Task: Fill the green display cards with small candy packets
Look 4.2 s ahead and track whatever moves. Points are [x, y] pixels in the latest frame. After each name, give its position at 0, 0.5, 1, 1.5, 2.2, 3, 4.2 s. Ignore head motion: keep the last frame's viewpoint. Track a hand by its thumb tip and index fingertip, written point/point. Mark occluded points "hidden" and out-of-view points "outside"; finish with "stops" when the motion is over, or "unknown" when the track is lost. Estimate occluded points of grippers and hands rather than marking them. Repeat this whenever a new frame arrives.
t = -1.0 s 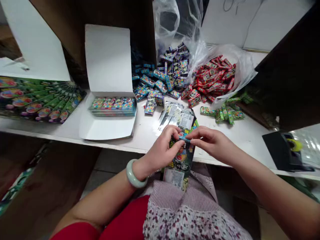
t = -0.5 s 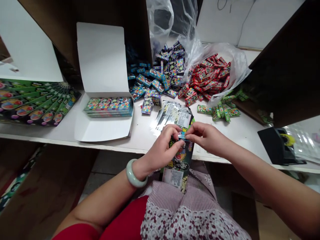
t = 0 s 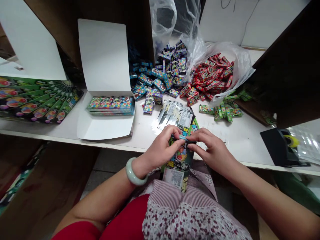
left hand: [182, 139]/[178, 139] [174, 136]/[175, 135] [176, 136]/[174, 135] [174, 140]/[170, 138] [170, 134]/[170, 136] [172, 141]/[172, 138] [174, 139]/[171, 140]
right hand: [190, 145]/[186, 141] [191, 145]/[187, 141] [190, 144]/[179, 141] [188, 146]/[176, 143] [188, 145]/[177, 140] [188, 145]/[177, 140] [187, 147]/[177, 143]

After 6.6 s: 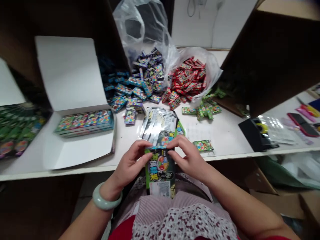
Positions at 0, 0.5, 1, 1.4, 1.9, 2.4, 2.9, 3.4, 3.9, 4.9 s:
green display card filled with candy: [161, 171] [167, 167] [163, 156] [161, 179] [156, 177] [158, 175] [79, 120] stops
green display card with clear sleeve: hidden hidden hidden hidden hidden hidden [160, 140] [167, 138] [168, 139] [158, 135]
left hand: [151, 155]/[152, 148] [155, 147]/[156, 146] [153, 147]/[151, 144] [156, 151]/[155, 150] [158, 152]/[155, 150] [158, 165]/[158, 150] [71, 123]/[79, 113] [114, 129]/[109, 116] [161, 135]/[157, 124] [148, 128]/[153, 124]
right hand: [172, 153]/[168, 151] [200, 122]/[197, 122] [201, 124]/[200, 126] [174, 142]/[178, 144] [157, 146]/[164, 148] [158, 146]/[162, 148] [159, 148]/[161, 148] [168, 129]/[167, 121] [169, 120]/[170, 117] unknown

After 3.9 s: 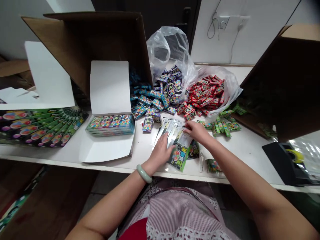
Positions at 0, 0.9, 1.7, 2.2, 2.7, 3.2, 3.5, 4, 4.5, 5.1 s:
green display card with clear sleeve: [181, 149] [173, 145] [175, 165] [183, 177] [181, 180] [178, 179] [176, 180] [178, 179] [178, 173] [178, 173]
left hand: [175, 145]/[172, 133] [166, 137]/[169, 134] [169, 148]/[169, 141] [175, 164]/[173, 144] [174, 154]/[174, 152] [176, 154]/[174, 153] [173, 158]/[173, 160] [173, 161]/[176, 158] [172, 153]/[171, 151] [174, 152]/[173, 151]

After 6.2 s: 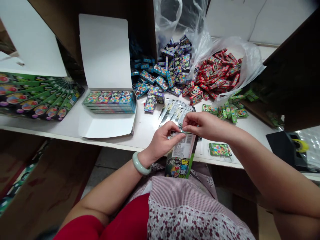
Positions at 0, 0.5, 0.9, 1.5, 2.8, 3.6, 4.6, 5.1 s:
green display card with clear sleeve: [181, 156] [182, 155] hidden hidden [169, 132] [172, 132] [169, 128] [164, 124]
green candy packet: [241, 113] [241, 113] [246, 109] [262, 113] [200, 132] [202, 126] hidden hidden
right hand: [183, 129]/[186, 131] [179, 132]/[181, 133] [246, 108]/[244, 107] [267, 109]/[265, 109] [197, 124]/[195, 122] [204, 120]/[207, 116] [189, 131]/[187, 119] [195, 98]/[194, 92]

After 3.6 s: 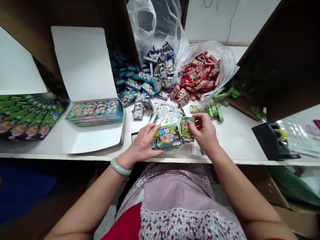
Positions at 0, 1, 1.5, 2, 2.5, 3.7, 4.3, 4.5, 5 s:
green display card with clear sleeve: [160, 138] [157, 134] [151, 130] [148, 128] [151, 131] [157, 133] [161, 136] [159, 136] [145, 137]
red candy packet: hidden [183, 97] [181, 94] [185, 106] [182, 121] [185, 124] [183, 130] hidden hidden
left hand: [163, 151]/[162, 125] [161, 145]/[157, 122] [154, 139]/[151, 117] [154, 138]/[150, 117] [155, 140]/[151, 118] [159, 148]/[160, 122] [163, 151]/[162, 123] [163, 151]/[160, 122] [150, 156]/[142, 123]
right hand: [189, 123]/[192, 118] [176, 135]/[173, 123] [181, 101]/[180, 96] [184, 112]/[183, 108] [185, 130]/[177, 115] [186, 136]/[179, 118] [182, 145]/[176, 123] [178, 142]/[175, 132] [143, 105]/[144, 97]

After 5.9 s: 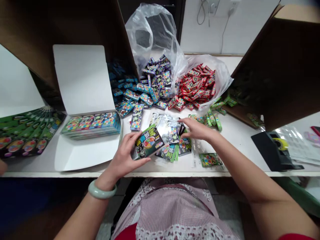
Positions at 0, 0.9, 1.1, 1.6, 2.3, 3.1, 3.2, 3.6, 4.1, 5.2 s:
green display card with clear sleeve: [143, 145] [154, 151] [156, 152] [155, 150] [158, 146] [142, 145] [138, 143] [140, 141] [150, 143] [154, 155]
purple candy packet: [181, 130] [181, 145] [183, 146] [183, 144] [179, 138] hidden hidden hidden hidden hidden
blue candy packet: hidden hidden hidden hidden [150, 96] [150, 92] [154, 99] [172, 122] [176, 132] [181, 150]
left hand: [150, 156]/[145, 132] [158, 167]/[158, 138] [158, 167]/[159, 138] [160, 166]/[159, 137] [162, 162]/[157, 134] [146, 160]/[135, 131] [144, 158]/[133, 130] [147, 154]/[139, 129] [155, 157]/[149, 131] [156, 171]/[159, 141]
right hand: [178, 136]/[175, 122] [184, 154]/[174, 140] [185, 153]/[176, 140] [184, 157]/[178, 140] [174, 154]/[173, 132] [149, 97]/[152, 96] [154, 97]/[157, 100] [176, 124]/[174, 119] [172, 141]/[175, 125] [191, 154]/[176, 142]

